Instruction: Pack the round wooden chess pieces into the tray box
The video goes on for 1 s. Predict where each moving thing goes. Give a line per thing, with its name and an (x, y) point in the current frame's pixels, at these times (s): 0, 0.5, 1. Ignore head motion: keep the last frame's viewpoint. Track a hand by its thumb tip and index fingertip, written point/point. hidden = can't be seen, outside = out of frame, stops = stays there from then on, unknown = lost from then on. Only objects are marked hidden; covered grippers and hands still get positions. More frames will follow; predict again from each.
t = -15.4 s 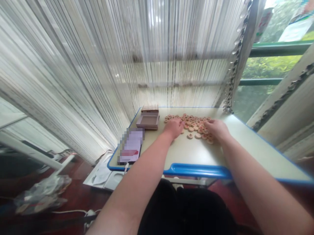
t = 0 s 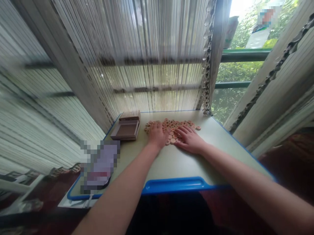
left hand: (169, 131)/(162, 124) (162, 127)/(159, 125) (160, 130)/(161, 129)
right hand: (176, 144)/(175, 130) (188, 125)/(188, 124) (189, 129)/(187, 127)

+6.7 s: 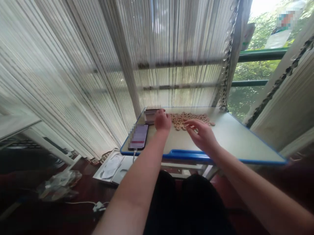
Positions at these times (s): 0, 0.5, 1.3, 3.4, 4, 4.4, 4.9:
square tray box with wide white rim: (151, 117) (151, 117) (175, 108) (188, 117) (187, 119) (189, 117) (191, 136)
shallow brown box lid with thin rim: (150, 122) (151, 120) (180, 108) (166, 116) (170, 116) (165, 118) (164, 115)
left hand: (166, 114)/(166, 113) (162, 120)/(161, 118) (184, 123)/(186, 121) (152, 114)/(153, 114) (169, 121)/(165, 121) (167, 126)/(165, 126) (162, 123)/(164, 122)
right hand: (187, 127)/(183, 125) (191, 116)/(190, 114) (191, 111)/(188, 110) (200, 115)/(196, 117) (199, 116)/(196, 117) (199, 119)/(198, 112) (205, 130)/(200, 118)

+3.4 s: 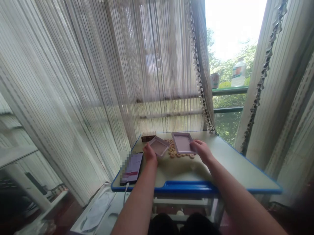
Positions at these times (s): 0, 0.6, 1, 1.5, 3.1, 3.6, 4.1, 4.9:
pile of round wooden chess pieces: (177, 151) (177, 151) (177, 151) (177, 151) (177, 151) (177, 151) (177, 151) (211, 104)
square tray box with wide white rim: (183, 143) (183, 145) (184, 142) (189, 163) (193, 180) stops
shallow brown box lid with thin rim: (158, 146) (160, 148) (156, 149) (154, 148) (163, 93) stops
left hand: (148, 142)/(149, 142) (163, 148)/(161, 149) (162, 154)/(161, 154) (157, 151)/(159, 150) unknown
right hand: (191, 142)/(189, 143) (191, 143)/(189, 143) (191, 145)/(190, 138) (198, 156)/(192, 144) unknown

